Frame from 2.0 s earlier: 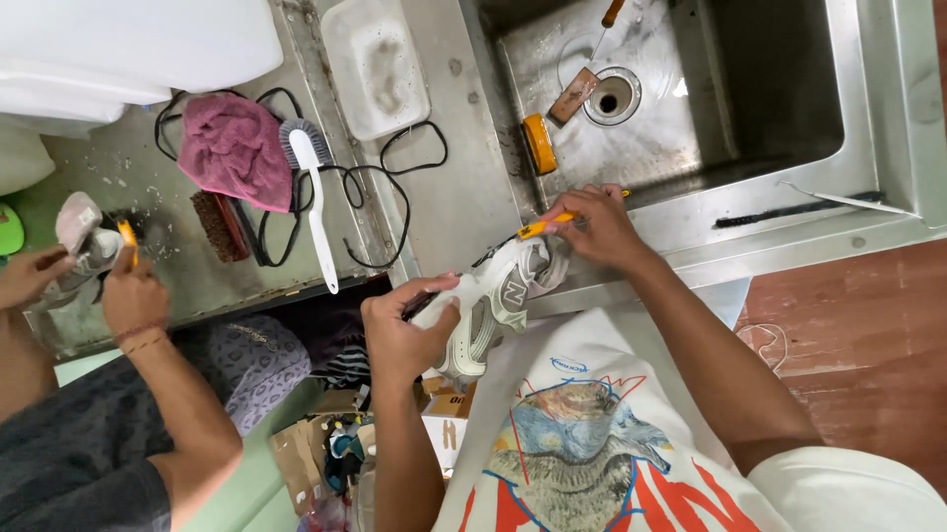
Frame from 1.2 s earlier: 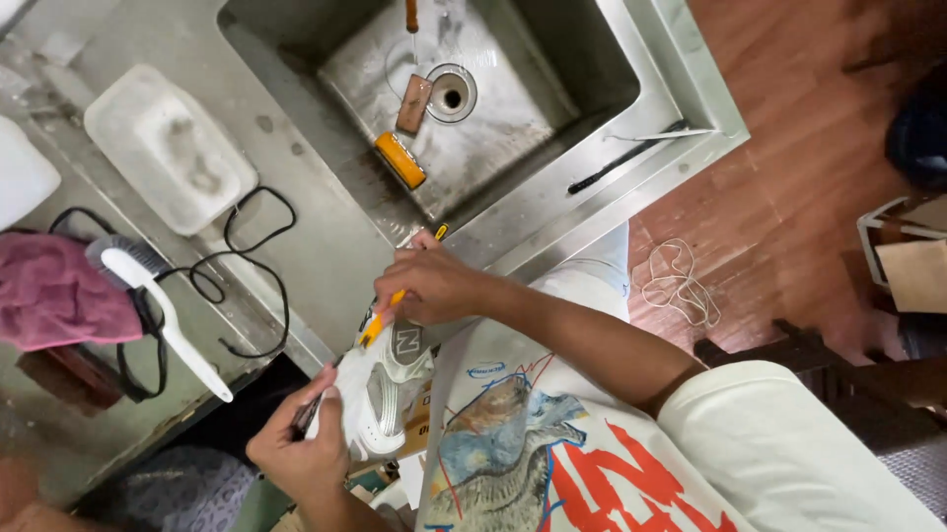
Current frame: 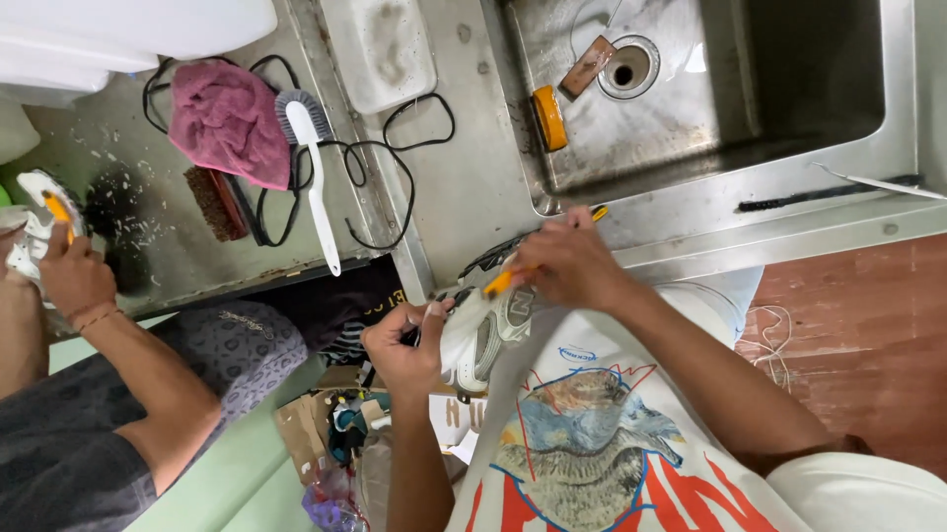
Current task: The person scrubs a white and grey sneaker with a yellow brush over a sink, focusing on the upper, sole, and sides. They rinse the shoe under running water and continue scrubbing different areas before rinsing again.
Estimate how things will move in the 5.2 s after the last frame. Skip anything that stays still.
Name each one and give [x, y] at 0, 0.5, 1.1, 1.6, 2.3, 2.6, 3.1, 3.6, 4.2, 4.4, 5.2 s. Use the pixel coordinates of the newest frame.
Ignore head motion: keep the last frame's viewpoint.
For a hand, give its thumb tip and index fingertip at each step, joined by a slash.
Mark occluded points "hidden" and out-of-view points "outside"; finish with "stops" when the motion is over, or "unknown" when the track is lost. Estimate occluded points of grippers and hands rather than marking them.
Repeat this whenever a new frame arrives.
white and grey sneaker: [488, 322] [491, 308] [496, 299] [503, 299] [493, 322] [502, 316] [515, 300] [545, 283] [540, 121] [584, 101] [683, 176]
yellow long-handled scrub brush: [530, 263] [542, 239] [565, 200] [573, 203] [552, 232] [572, 207] [586, 202] [569, 151] [728, 156] [770, 146] [856, 204]
left hand: [439, 301]/[437, 338] [448, 285]/[444, 322] [448, 283]/[450, 313] [447, 284]/[447, 322] [443, 297]/[447, 333] [450, 304]/[452, 336] [447, 310]/[456, 332] [507, 329]/[489, 285] [631, 203]/[493, 146] [707, 221]/[517, 148] [563, 266]/[394, 145]
right hand: [512, 274]/[529, 266] [530, 246]/[544, 242] [540, 229]/[552, 223] [546, 229]/[554, 226] [530, 248]/[539, 241] [552, 224]/[555, 217] [564, 245]/[583, 220] [576, 198]/[569, 163] [776, 176]/[689, 138] [727, 230]/[678, 127] [832, 295]/[763, 153]

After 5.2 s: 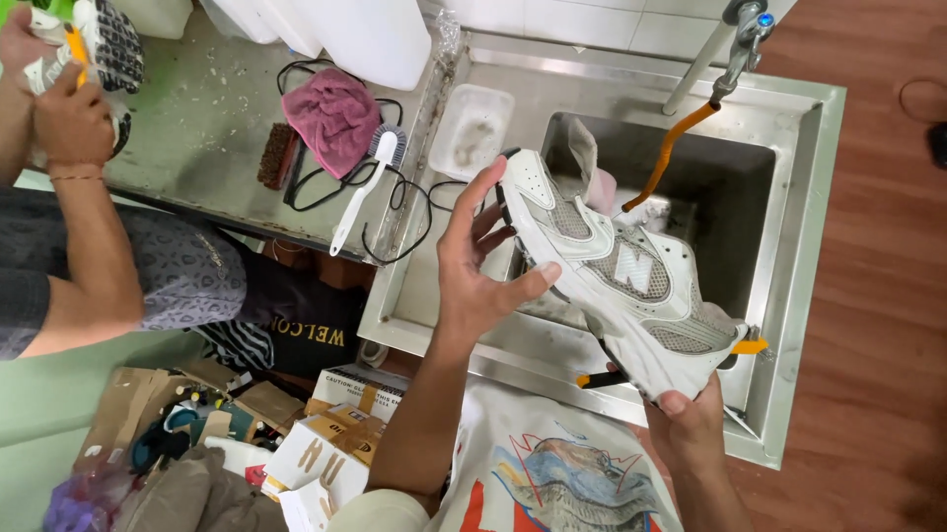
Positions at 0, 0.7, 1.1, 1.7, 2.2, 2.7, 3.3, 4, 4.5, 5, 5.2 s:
white and grey sneaker: [618, 278] [619, 269] [611, 256] [517, 243] [503, 230] [540, 227] [563, 232] [560, 231] [600, 282] [644, 326] [631, 326]
yellow long-handled scrub brush: [695, 359] [691, 362] [716, 347] [709, 349] [633, 376] [640, 369] [646, 357] [649, 356] [726, 355] [715, 369] [723, 349]
left hand: [549, 267]/[501, 168] [630, 311]/[500, 193] [648, 371]/[530, 235] [497, 279]/[478, 261] [551, 299]/[432, 271] [580, 300]/[470, 243] [541, 271]/[504, 231] [544, 271]/[509, 230] [537, 252]/[519, 213] [608, 289]/[625, 239] [598, 284]/[612, 236]
right hand: [666, 395]/[661, 318] [661, 390]/[668, 314] [648, 382]/[663, 316] [691, 362]/[698, 348] [649, 397]/[643, 349] [665, 390]/[635, 358] [671, 377]/[641, 349] [673, 375]/[643, 349] [748, 374]/[723, 348] [686, 354]/[657, 355] [684, 356]/[662, 349]

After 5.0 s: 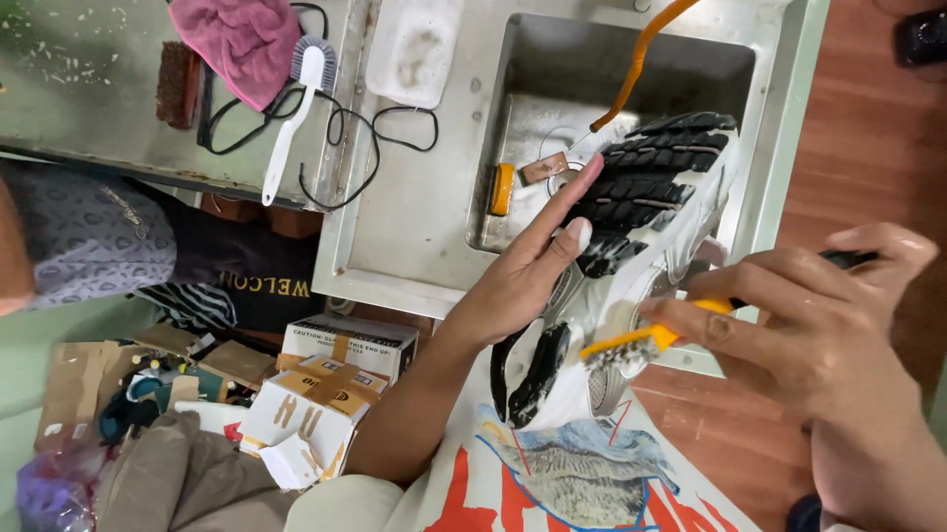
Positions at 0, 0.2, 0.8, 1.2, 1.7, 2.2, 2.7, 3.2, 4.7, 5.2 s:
white and grey sneaker: [621, 266] [607, 265] [614, 260] [616, 255] [608, 251] [601, 250] [597, 251] [595, 239] [584, 250] [592, 267]
yellow long-handled scrub brush: [703, 312] [709, 285] [673, 286] [674, 266] [650, 295] [659, 297] [652, 306] [636, 317] [639, 294] [663, 266]
left hand: [581, 227]/[598, 165] [569, 221]/[583, 161] [578, 210]/[592, 162] [577, 207]/[592, 163] [569, 198]/[585, 154] [564, 193]/[581, 154] [558, 194]/[575, 156] [547, 180]/[565, 149] [546, 198]/[562, 164] [553, 204]/[569, 168]
right hand: [669, 296]/[638, 300] [666, 296]/[641, 290] [646, 277]/[624, 283] [688, 253]/[636, 268] [635, 274]/[612, 277] [658, 268]/[631, 275] [645, 277]/[621, 285] [641, 289]/[605, 296] [626, 277]/[617, 278] [653, 251]/[637, 254]

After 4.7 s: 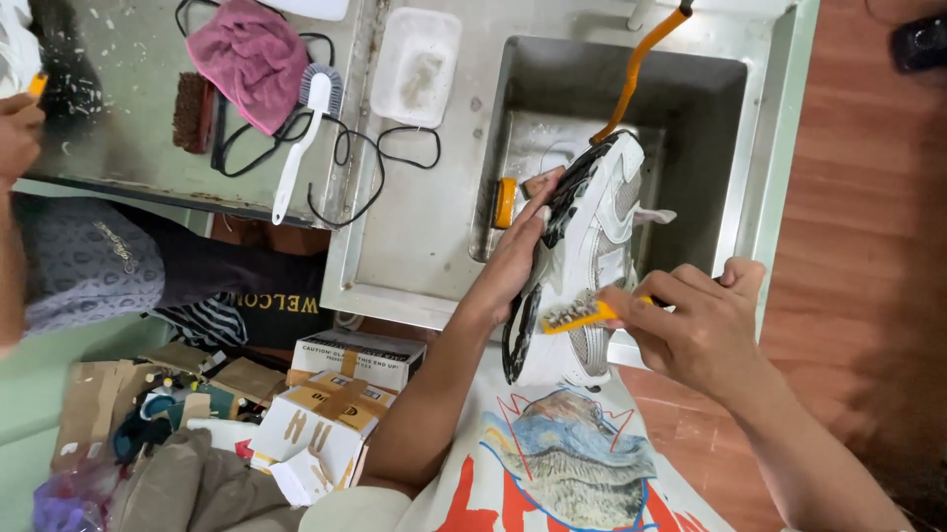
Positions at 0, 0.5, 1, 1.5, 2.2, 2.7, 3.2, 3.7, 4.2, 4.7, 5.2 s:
white and grey sneaker: [580, 263] [587, 279] [575, 274] [578, 292] [559, 302] [567, 346] [569, 330] [561, 311] [556, 314] [566, 312] [559, 296]
yellow long-handled scrub brush: [633, 304] [655, 276] [648, 271] [672, 230] [665, 232] [694, 241] [681, 221] [636, 268] [630, 232] [640, 221] [632, 210]
left hand: [541, 214]/[556, 181] [548, 220]/[562, 185] [535, 227]/[550, 193] [548, 229]/[565, 205] [540, 301]/[533, 236] [522, 343]/[546, 285] [521, 362]/[545, 278] [540, 382]/[520, 267] [541, 377]/[520, 263] [547, 373]/[530, 264] [558, 360]/[519, 251]
right hand: [620, 288]/[612, 289] [645, 262]/[630, 265] [649, 257]/[632, 271] [652, 229]/[637, 229] [657, 245]/[653, 232] [674, 244]/[668, 229] [620, 247]/[662, 243] [614, 268]/[615, 264] [599, 264]/[605, 254] [610, 242]/[618, 236] [612, 231]/[611, 222]

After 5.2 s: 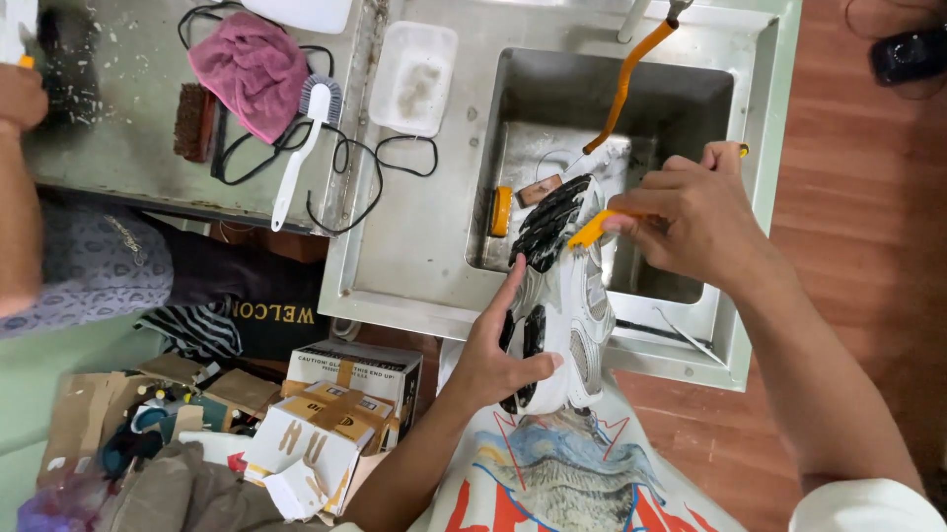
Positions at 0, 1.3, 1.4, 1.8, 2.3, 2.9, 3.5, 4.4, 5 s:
white and grey sneaker: [559, 299] [562, 307] [560, 299] [557, 296] [538, 233] [580, 177] [578, 217] [580, 247] [589, 183]
yellow long-handled scrub brush: [629, 214] [620, 209] [598, 234] [627, 197] [713, 159] [684, 261] [697, 288] [722, 283] [851, 206]
left hand: [559, 360]/[520, 255] [526, 354]/[514, 259] [526, 355]/[515, 259] [516, 348]/[511, 258] [518, 320]/[470, 217] [597, 285]/[478, 175] [563, 246]/[421, 120] [433, 211]/[419, 172] [464, 278]/[483, 191]
right hand: [610, 235]/[609, 227] [598, 219]/[601, 215] [589, 240]/[590, 235] [601, 215]/[603, 210] [733, 144]/[703, 173] [636, 306]/[643, 237] [642, 334]/[662, 251] [657, 341]/[699, 248] [824, 219]/[827, 204]

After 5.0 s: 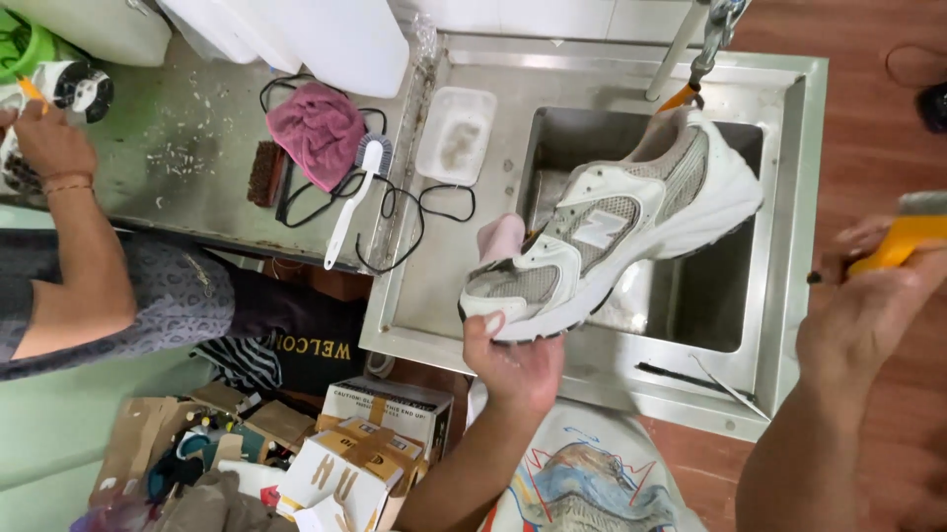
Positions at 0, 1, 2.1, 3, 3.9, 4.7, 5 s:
white and grey sneaker: [614, 229] [576, 225] [564, 245] [556, 240] [547, 232] [545, 219] [546, 231]
yellow long-handled scrub brush: [880, 254] [606, 293] [599, 291] [594, 280] [579, 288] [590, 261] [588, 271]
left hand: [496, 313]/[515, 234] [488, 314]/[482, 279] [492, 333]/[486, 299] [479, 312]/[465, 268] [493, 305]/[481, 265] [468, 288]/[460, 247] [464, 281]/[460, 243]
right hand: [853, 266]/[856, 252] [581, 295]/[587, 293] [562, 298]/[578, 294] [564, 281]/[582, 277] [549, 291]/[567, 287] [548, 279]/[565, 272] [553, 271]/[568, 267]

